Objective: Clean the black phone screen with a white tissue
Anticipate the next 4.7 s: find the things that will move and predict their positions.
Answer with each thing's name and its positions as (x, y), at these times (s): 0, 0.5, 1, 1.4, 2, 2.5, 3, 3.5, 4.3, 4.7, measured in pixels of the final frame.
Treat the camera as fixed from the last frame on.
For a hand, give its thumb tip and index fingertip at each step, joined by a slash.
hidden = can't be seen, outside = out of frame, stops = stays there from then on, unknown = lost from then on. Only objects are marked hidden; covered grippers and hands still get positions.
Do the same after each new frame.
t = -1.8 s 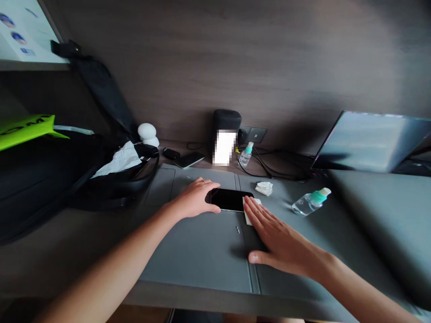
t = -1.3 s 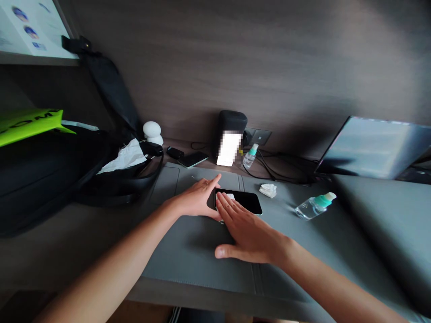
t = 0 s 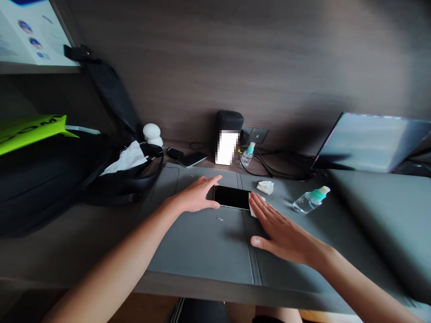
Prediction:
folded white tissue: (255, 205) (235, 203) (219, 196) (235, 196) (253, 203) (258, 194) (269, 191) (259, 200) stops
left hand: (218, 206)/(221, 176) (221, 187)/(220, 174) (217, 181)/(218, 173) (225, 205)/(223, 180) (220, 206)/(225, 186) (219, 204)/(225, 188) (224, 210)/(230, 187) (222, 207)/(227, 191) (182, 187)/(168, 177) (177, 187)/(170, 172)
right hand: (250, 244)/(249, 199) (222, 245)/(225, 196) (200, 229)/(205, 185) (223, 226)/(225, 188) (255, 213)/(243, 196) (266, 207)/(255, 192) (275, 203)/(268, 186) (261, 210)/(262, 186) (261, 216)/(254, 200) (263, 217)/(255, 200)

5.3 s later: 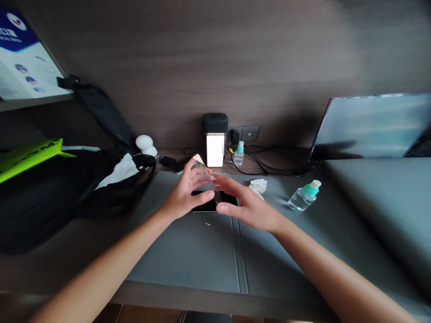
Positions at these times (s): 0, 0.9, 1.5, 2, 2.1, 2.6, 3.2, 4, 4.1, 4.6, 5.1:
clear screen protector: (204, 174) (213, 196) (214, 198) stops
left hand: (214, 192)/(200, 155) (199, 208)/(204, 186) (198, 214)/(203, 191) (197, 211)/(200, 191) (196, 210)/(199, 191) (196, 210)/(199, 190) (198, 209)/(201, 195) stops
right hand: (218, 210)/(213, 175) (228, 210)/(217, 194) (227, 211)/(218, 197) (226, 212)/(218, 197) (226, 211)/(217, 197) (227, 212)/(218, 197) (227, 210)/(219, 196) (227, 210)/(220, 196) (227, 210)/(219, 197) (227, 211)/(219, 197) (227, 209)/(223, 201)

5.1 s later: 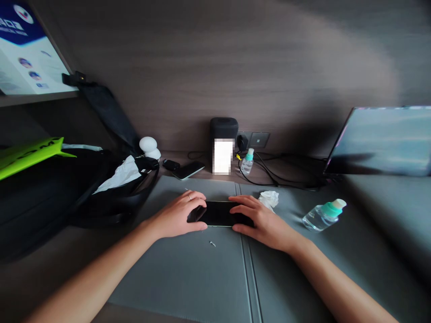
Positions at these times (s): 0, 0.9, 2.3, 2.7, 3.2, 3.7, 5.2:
folded white tissue: (266, 205) (266, 205) (266, 205) (266, 205) (266, 205) (270, 220) (264, 211)
right hand: (235, 225)/(230, 214) (236, 213)/(235, 220) (269, 201)/(273, 203) (268, 207)/(269, 206) (274, 205)/(270, 200) (272, 203)/(258, 194) (264, 206)/(260, 189)

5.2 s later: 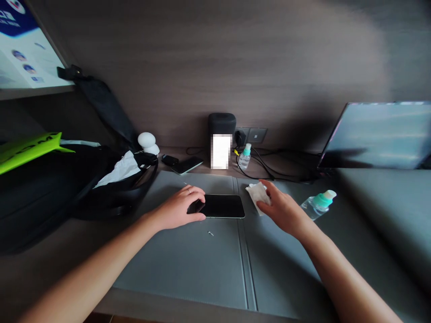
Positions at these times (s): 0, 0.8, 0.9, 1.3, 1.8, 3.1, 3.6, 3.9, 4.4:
folded white tissue: (259, 197) (246, 198) (238, 202) (232, 201) (230, 206) (226, 208) (206, 204) (204, 206) (204, 207)
left hand: (203, 214)/(204, 204) (203, 214)/(204, 204) (203, 214)/(204, 204) (203, 214)/(206, 201) (196, 213)/(201, 196) (198, 214)/(199, 200) (198, 214)/(199, 196) stops
right hand: (260, 198)/(257, 183) (245, 198)/(241, 190) (241, 201)/(238, 187) (231, 213)/(224, 204) (232, 214)/(223, 207) (225, 208)/(220, 212) (204, 206)/(202, 209) (204, 208)/(200, 210) (200, 209)/(200, 213)

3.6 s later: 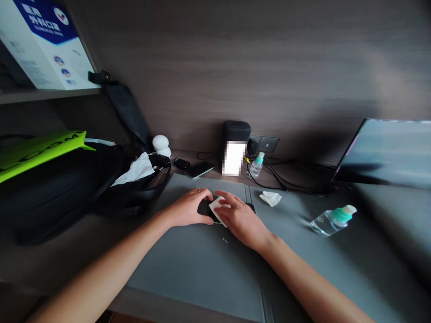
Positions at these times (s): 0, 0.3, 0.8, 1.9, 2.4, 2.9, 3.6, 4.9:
folded white tissue: (220, 211) (218, 213) (217, 214) (249, 218) (249, 219) (246, 215) (236, 215) (215, 210)
left hand: (211, 221)/(212, 203) (210, 221)/(213, 202) (210, 221)/(216, 203) (212, 221)/(216, 204) (211, 221)/(216, 204) (213, 222)/(216, 207) (213, 221)/(209, 213) (212, 222)/(218, 201)
right hand: (218, 213)/(215, 216) (218, 216)/(213, 217) (214, 216)/(213, 220) (245, 214)/(245, 221) (245, 212)/(245, 219) (243, 209)/(243, 215) (236, 211)/(235, 217) (217, 221)/(212, 221)

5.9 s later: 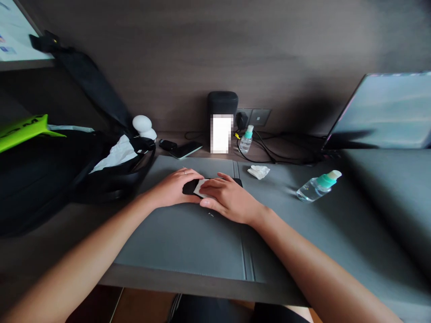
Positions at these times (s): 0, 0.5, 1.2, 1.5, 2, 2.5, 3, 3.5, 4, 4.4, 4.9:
folded white tissue: (201, 188) (203, 188) (205, 186) (202, 188) (214, 187) (217, 189) (215, 197) (216, 195) (215, 192) (216, 192) (217, 188)
right hand: (200, 206)/(197, 197) (201, 204)/(202, 198) (203, 199)/(206, 199) (205, 199)/(205, 200) (217, 192)/(215, 195) (217, 192)/(220, 194) (216, 191)/(214, 194) (215, 191)/(213, 194) (214, 191)/(210, 193) (213, 192)/(212, 195) (214, 189)/(211, 192)

